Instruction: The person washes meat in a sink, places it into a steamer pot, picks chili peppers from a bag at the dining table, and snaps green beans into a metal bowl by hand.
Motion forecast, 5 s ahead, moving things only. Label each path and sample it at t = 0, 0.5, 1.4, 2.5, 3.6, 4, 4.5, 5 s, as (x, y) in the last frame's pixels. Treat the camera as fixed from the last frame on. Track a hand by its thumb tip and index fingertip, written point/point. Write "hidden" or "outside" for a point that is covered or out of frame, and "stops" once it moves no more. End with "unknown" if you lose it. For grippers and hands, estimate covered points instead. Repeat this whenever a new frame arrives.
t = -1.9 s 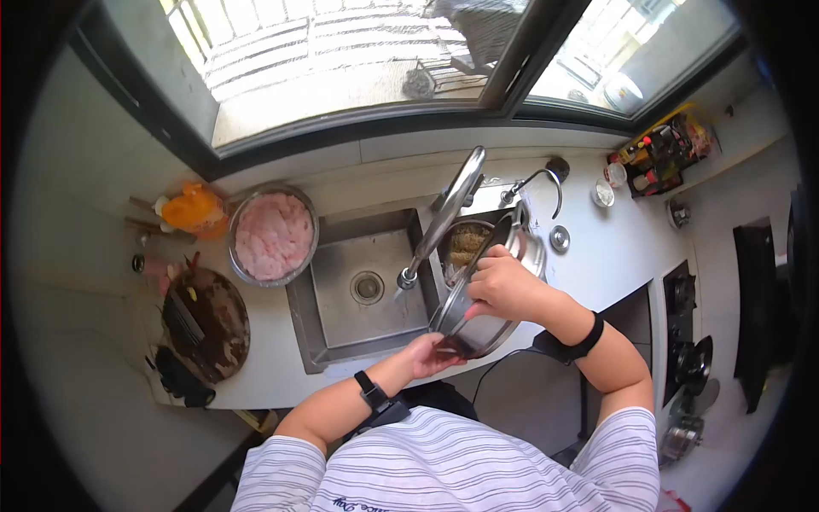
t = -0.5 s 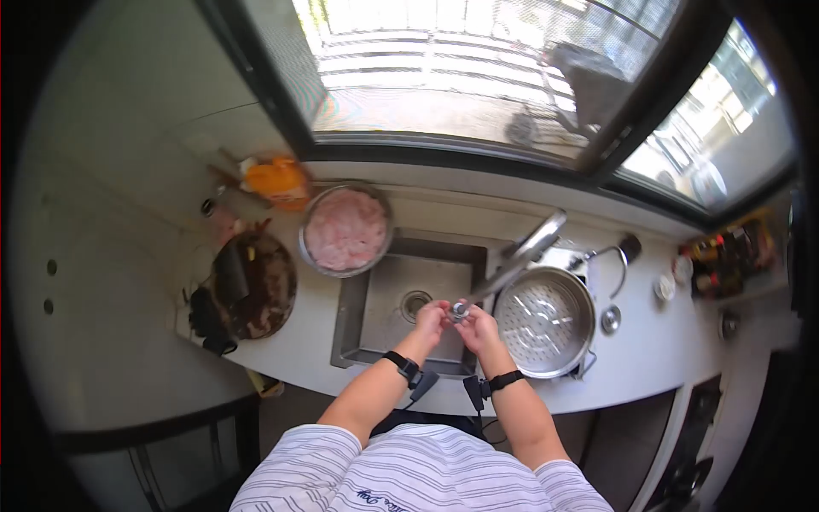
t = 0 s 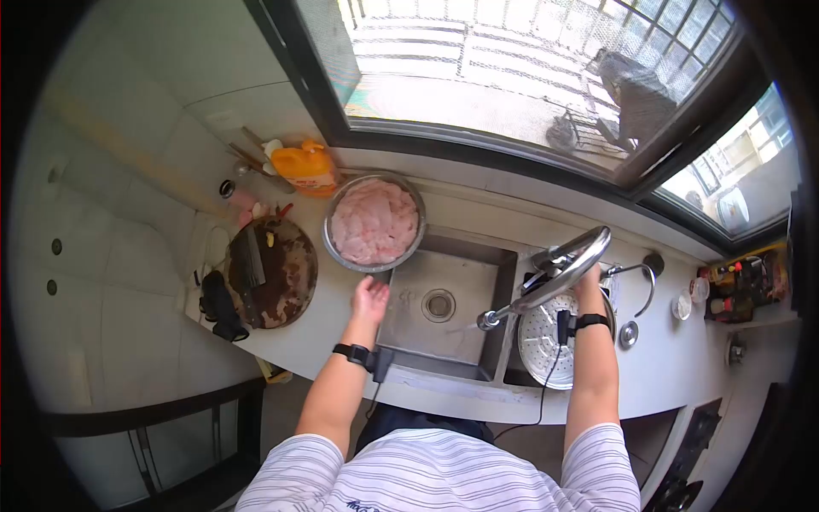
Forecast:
perforated steel steamer pot: (558, 338) (566, 332) (524, 367) (547, 367) (540, 369) stops
large steel mixing bowl: (374, 221) (377, 222) (359, 279) (516, 426) (618, 401) (614, 412) (609, 407) (514, 418)
raw meat pieces: (374, 221) (376, 222) (359, 278) (502, 404) (531, 362) stops
left hand: (369, 276)/(373, 277) (363, 259)/(368, 255) (337, 321)/(343, 310) (481, 452)/(475, 429) (552, 425)/(588, 425) (546, 431)/(578, 440) (539, 427)/(566, 429) (454, 447)/(433, 456)
right hand: (581, 251)/(582, 246) (589, 371)/(600, 371) (533, 415)/(538, 411) (585, 379)/(582, 381) (580, 377)/(572, 378) (586, 371)/(585, 368) (605, 378)/(607, 369) (635, 373)/(634, 365)

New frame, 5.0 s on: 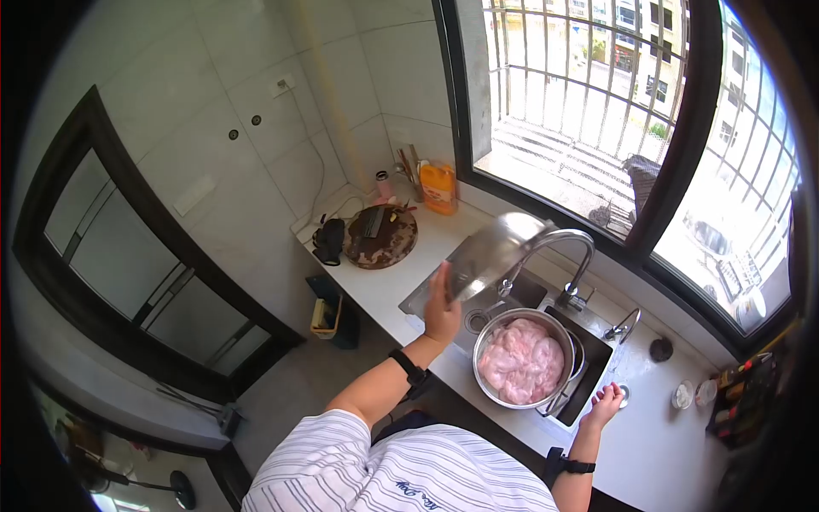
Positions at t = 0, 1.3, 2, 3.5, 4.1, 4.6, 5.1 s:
large steel mixing bowl: (493, 257) (459, 235) (459, 235) (459, 235) (459, 235) hidden hidden
left hand: (451, 295)/(442, 263) (436, 292)/(439, 293) outside outside outside outside outside
right hand: (609, 388)/(611, 384) outside (206, 480)/(208, 478) outside outside outside (189, 466)/(188, 460)

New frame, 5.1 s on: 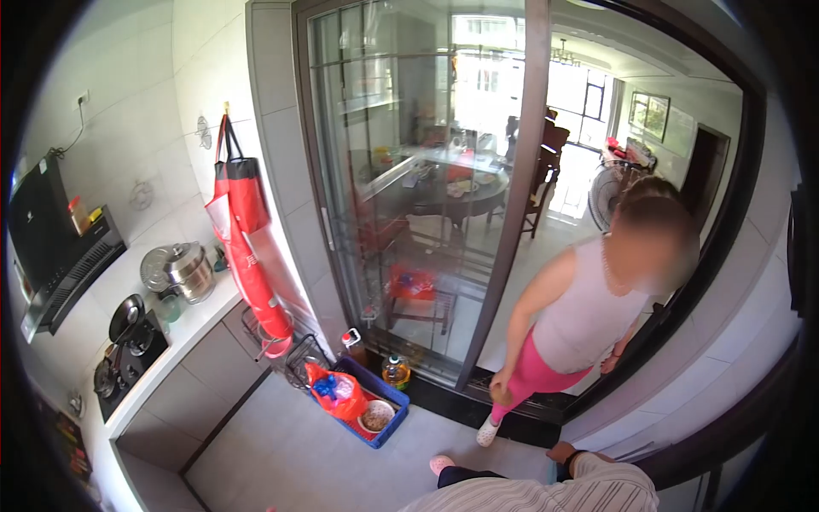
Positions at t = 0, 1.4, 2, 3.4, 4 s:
left hand: outside/(270, 507) (275, 448)/(274, 438) (448, 385)/(447, 379) (507, 215)/(504, 212) (474, 186)/(471, 184)
right hand: (543, 453)/(552, 454) (481, 427)/(480, 428) (526, 433)/(526, 436) (533, 223)/(532, 224) (500, 180)/(499, 180)

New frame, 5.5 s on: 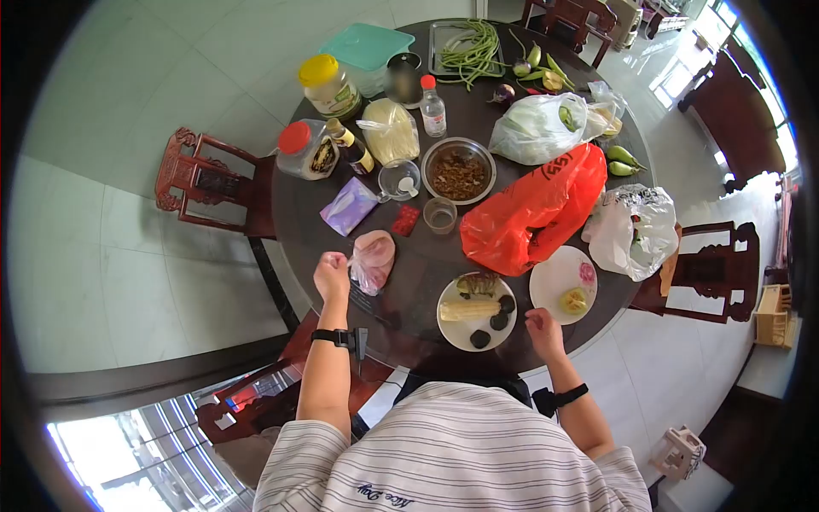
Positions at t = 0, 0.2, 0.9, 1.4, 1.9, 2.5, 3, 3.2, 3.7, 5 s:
red plastic bag of produce: (531, 215) (531, 215) (531, 215) (531, 215) (531, 215) (542, 221) (529, 220) (527, 222) (520, 224) (540, 230)
left hand: (341, 259)/(339, 257) (325, 258)/(320, 250) (363, 268)/(355, 282) (350, 254)/(346, 260) (373, 245)/(370, 232) (512, 249)/(506, 244) (488, 241)/(488, 234) (489, 236)/(492, 230) (483, 248)/(488, 243) (506, 276)/(510, 268)
right hand: (530, 321)/(530, 316) (537, 321)/(538, 316) (571, 327)/(571, 322) (620, 308)/(619, 304) (571, 256)/(572, 240) (567, 226)/(569, 210) (533, 229)/(527, 221) (540, 255)/(535, 253) (511, 193)/(502, 198) (518, 324)/(523, 321)

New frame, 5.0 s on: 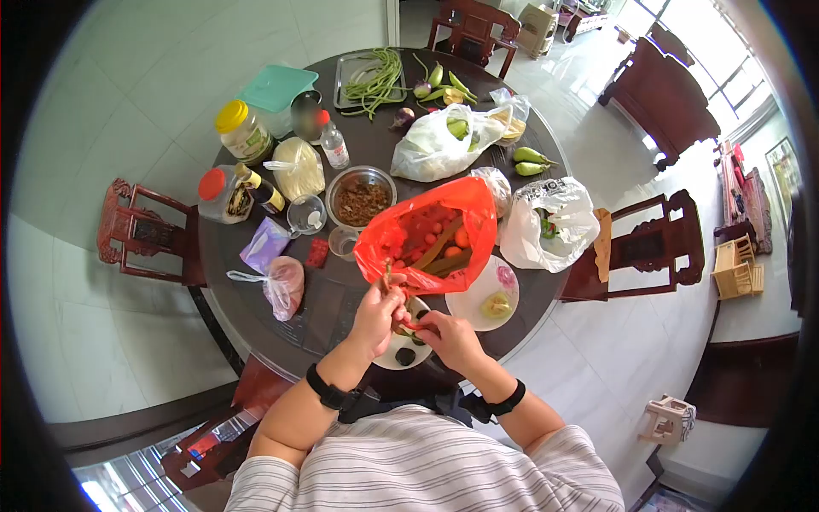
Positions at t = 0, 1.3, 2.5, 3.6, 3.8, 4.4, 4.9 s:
red plastic bag of produce: (426, 239) (426, 242) (428, 240) (431, 259) (428, 252) (415, 240) (409, 235)
bunch of red chili peppers: (394, 307) (318, 307) (401, 330) (347, 284) (344, 271) (320, 276) (314, 338)
left hand: (399, 288)/(402, 280) (314, 280)/(327, 273) (418, 313)/(424, 326) (363, 286)/(360, 283) (363, 268)/(360, 268) (329, 260)/(330, 264) (321, 324)/(325, 331)
right hand: (421, 332)/(428, 329) (404, 247)/(406, 243) (425, 295)/(428, 292) (422, 269)/(420, 262) (429, 264)/(428, 260) (417, 233)/(425, 232) (561, 282)/(553, 288)

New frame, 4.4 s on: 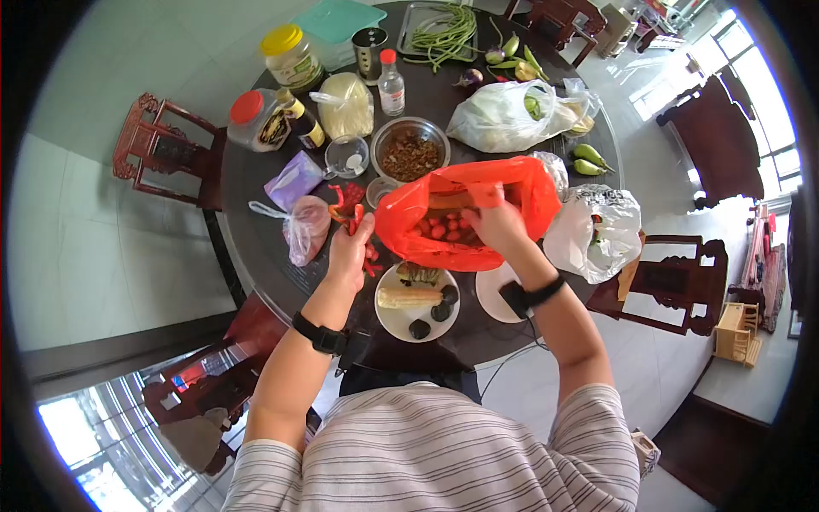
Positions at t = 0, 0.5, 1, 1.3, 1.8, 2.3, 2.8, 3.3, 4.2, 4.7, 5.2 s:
bunch of red chili peppers: (354, 230) (334, 298) (376, 298) (395, 300) (339, 303) (356, 273) (405, 277) (556, 339) (603, 258) (606, 273) (603, 286)
left hand: (370, 215)/(369, 219) (345, 284)/(348, 293) (385, 283)/(392, 287) (403, 281)/(404, 292) (339, 285)/(346, 300) (355, 251)/(360, 264) (421, 269)/(417, 279) (563, 334)/(564, 346) (617, 254)/(612, 247) (616, 284)/(610, 282) (612, 268)/(610, 262)
right hand: (471, 207)/(479, 208) (602, 300)/(593, 303) (627, 308)/(622, 307) (593, 252)/(593, 253) (583, 223)/(588, 228) (579, 237)/(583, 240) (621, 257)/(620, 261) (572, 337)/(573, 330) (613, 238)/(612, 238) (614, 272)/(613, 271) (592, 227)/(586, 219)

